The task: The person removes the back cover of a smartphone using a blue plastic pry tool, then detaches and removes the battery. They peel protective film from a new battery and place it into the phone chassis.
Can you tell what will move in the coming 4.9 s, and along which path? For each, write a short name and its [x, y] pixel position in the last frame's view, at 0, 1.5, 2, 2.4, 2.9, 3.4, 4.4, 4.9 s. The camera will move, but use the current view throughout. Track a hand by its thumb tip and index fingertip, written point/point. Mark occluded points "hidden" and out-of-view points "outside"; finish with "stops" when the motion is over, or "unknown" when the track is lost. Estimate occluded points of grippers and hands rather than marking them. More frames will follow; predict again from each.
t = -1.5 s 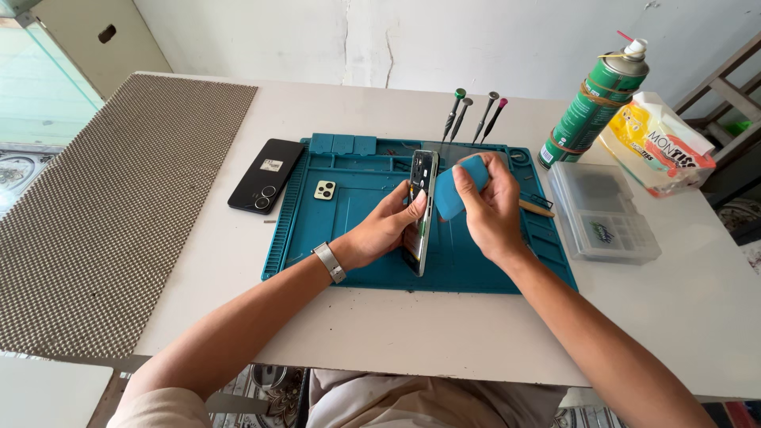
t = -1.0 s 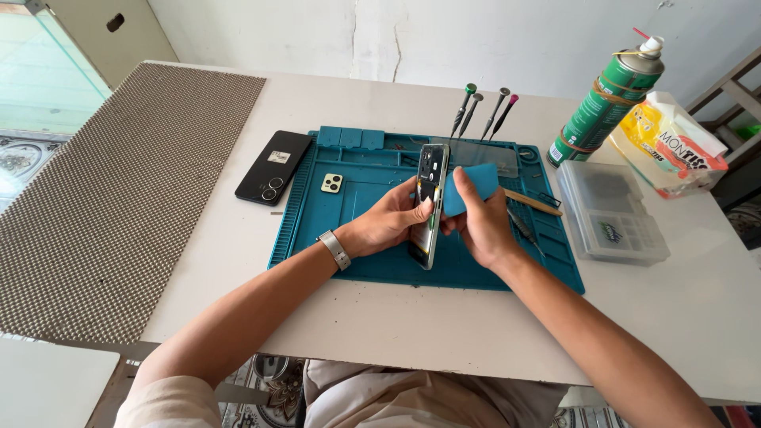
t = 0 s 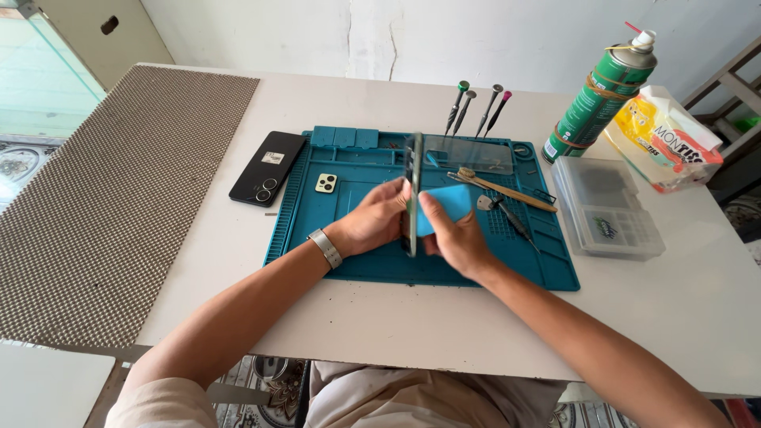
opened smartphone with exposed battery: [413, 194] [397, 171] [394, 168] [397, 173] [397, 171] [393, 169] [398, 175] [393, 173]
blue plastic pry card: [445, 208] [419, 230] [419, 227] [421, 216] [421, 217] [417, 223] [406, 242] [406, 241]
left hand: [409, 184]/[424, 193] [396, 159]/[400, 175] [390, 153]/[397, 177] [397, 158]/[400, 179] [395, 158]/[400, 177] [395, 157]/[397, 176] [399, 161]/[400, 179] [392, 158]/[394, 173]
right hand: [427, 200]/[418, 221] [409, 239]/[410, 242] [408, 225]/[402, 219] [411, 208]/[407, 213] [410, 209]/[405, 213] [404, 218]/[406, 224] [389, 241]/[391, 246] [389, 238]/[392, 244]

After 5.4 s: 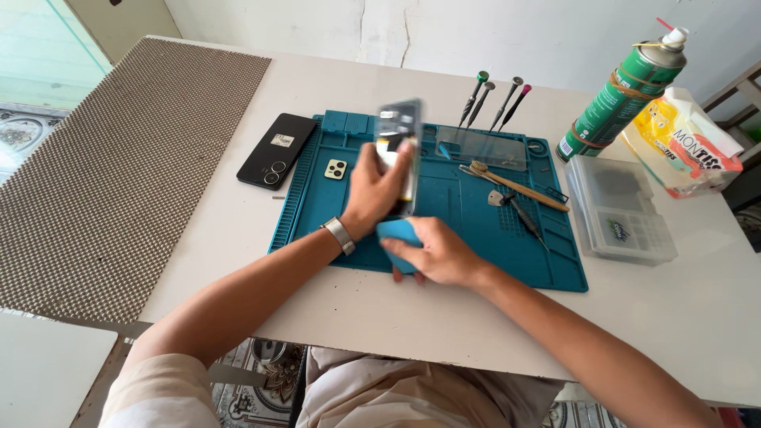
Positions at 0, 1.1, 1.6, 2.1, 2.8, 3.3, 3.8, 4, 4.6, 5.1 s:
opened smartphone with exposed battery: [397, 159] [401, 155] [411, 156] [410, 159] [410, 160] [408, 161] [403, 158] [406, 160] [417, 149] [420, 150]
blue plastic pry card: [398, 243] [424, 212] [396, 237] [431, 203] [431, 203] [416, 219] [418, 222] [419, 223] [441, 210] [434, 218]
left hand: [410, 147]/[394, 159] [396, 140]/[402, 166] [407, 144]/[408, 170] [408, 144]/[409, 169] [408, 146]/[411, 169] [407, 147]/[409, 170] [401, 143]/[404, 165] [404, 146]/[409, 164] [403, 132]/[430, 125] [390, 131]/[437, 125]
right hand: [383, 244]/[387, 250] [413, 207]/[415, 226] [386, 242]/[397, 254] [425, 194]/[426, 213] [424, 192]/[428, 215] [406, 214]/[409, 234] [406, 217]/[409, 237] [408, 220]/[414, 241] [446, 195]/[431, 214] [457, 174]/[423, 201]

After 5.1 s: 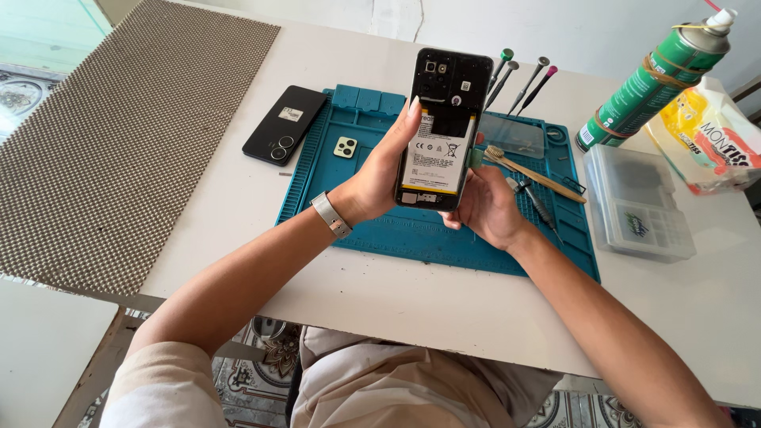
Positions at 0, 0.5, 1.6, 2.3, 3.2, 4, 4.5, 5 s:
opened smartphone with exposed battery: [442, 131] [421, 124] [417, 133] [421, 137] [422, 139] [417, 137] stops
dark gray precision screwdriver: [540, 208] [540, 208] [452, 186] [440, 196] [441, 194] [437, 202] [437, 203] [436, 209]
left hand: [413, 108]/[462, 103] [396, 96]/[455, 117] [410, 110]/[435, 117] [413, 115]/[444, 129] [408, 113]/[444, 124] [401, 107]/[442, 125] [401, 107]/[437, 123] [399, 105]/[435, 124]
right hand: [478, 159]/[438, 185] [464, 158]/[453, 171] [469, 181]/[488, 176] [453, 196]/[470, 194] [458, 187]/[475, 189] [439, 207]/[461, 206] [421, 209]/[452, 208] [422, 215]/[455, 216]

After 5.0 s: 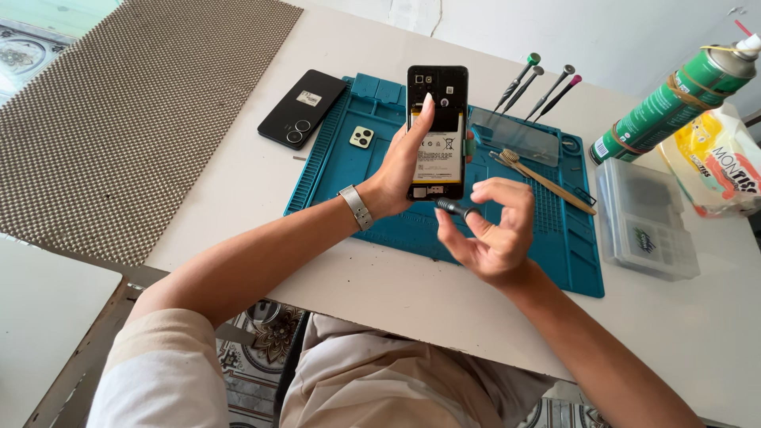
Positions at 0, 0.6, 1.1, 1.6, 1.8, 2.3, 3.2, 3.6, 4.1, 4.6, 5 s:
dark gray precision screwdriver: [453, 208] [457, 206] [449, 209] [449, 207] [456, 202] [455, 203] [485, 185] [479, 188] [519, 163] [542, 147] [530, 153]
left hand: [428, 101]/[460, 123] [430, 101]/[463, 128] [429, 99]/[463, 131] [432, 102]/[464, 134] [432, 101]/[464, 130] [426, 101]/[465, 130] [423, 99]/[464, 121] [423, 98]/[465, 121] [423, 98]/[463, 121] [433, 93]/[474, 129] [433, 93]/[478, 128]
right hand: [440, 213]/[476, 217] [447, 208]/[479, 214] [453, 216]/[481, 218] [468, 212]/[486, 216] [456, 205]/[490, 214] [450, 216]/[497, 215] [472, 193]/[520, 176] [461, 198]/[504, 177] [498, 170]/[547, 155] [513, 147]/[553, 124] [502, 152]/[531, 134]

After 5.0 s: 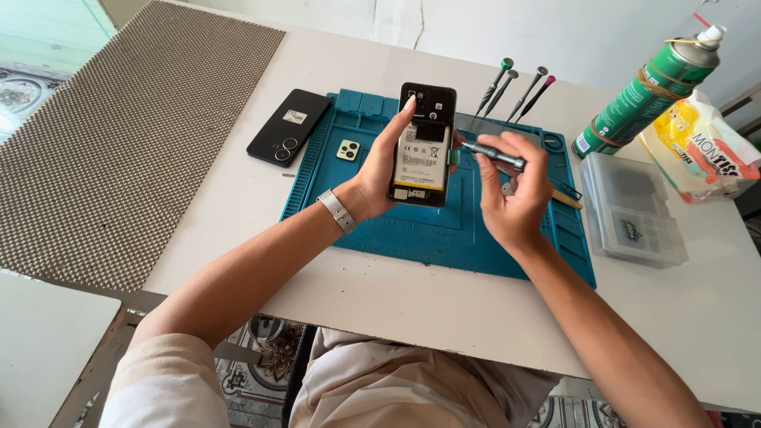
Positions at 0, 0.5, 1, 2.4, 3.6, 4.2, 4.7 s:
blue plastic pry card: [445, 214] [445, 214] [445, 214] [438, 219] [415, 225] [443, 210] [444, 210]
dark gray precision screwdriver: [492, 153] [484, 162] hidden [492, 191] stops
left hand: [409, 102]/[456, 133] [400, 100]/[440, 129] [431, 130]/[428, 135] [432, 142]/[428, 156] [427, 128]/[426, 151] stops
right hand: [479, 154]/[505, 135] [478, 184]/[485, 154] [485, 163]/[467, 159] [427, 214]/[416, 214] [405, 232]/[404, 228] [433, 198]/[432, 204] [433, 197]/[430, 203]

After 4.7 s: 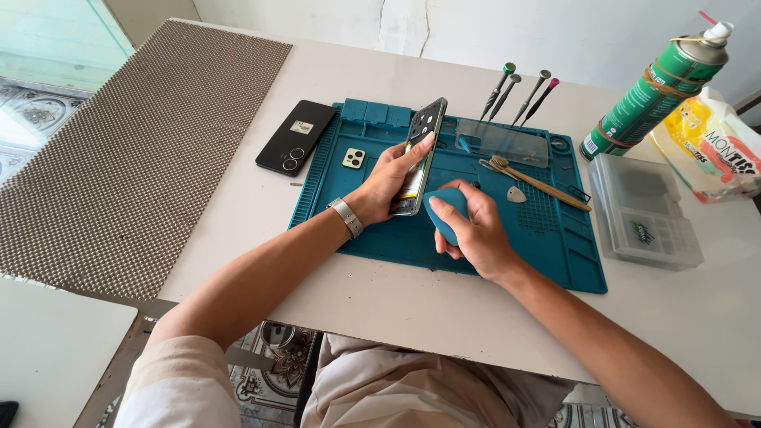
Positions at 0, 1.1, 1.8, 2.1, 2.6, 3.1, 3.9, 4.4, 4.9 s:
opened smartphone with exposed battery: [417, 157] [421, 163] [416, 158] [419, 161] [408, 143] [410, 149] [418, 145] [403, 145] [414, 150]
blue plastic pry card: [446, 214] [442, 223] [438, 221] [431, 221] [441, 205] [437, 210] [429, 215] [426, 216] [424, 221]
left hand: [428, 139]/[431, 156] [434, 146]/[431, 164] [428, 139]/[425, 163] [431, 147]/[423, 161] [409, 119]/[416, 134] [409, 129]/[414, 144] [368, 114]/[433, 114] [351, 108]/[428, 102] [359, 113]/[447, 109]
right hand: [433, 202]/[432, 207] [427, 213]/[431, 218] [420, 219]/[432, 222] [412, 224]/[431, 222] [426, 198]/[438, 203] [420, 209]/[417, 198] [415, 216]/[415, 213] [412, 222]/[413, 211] [410, 230]/[413, 214]

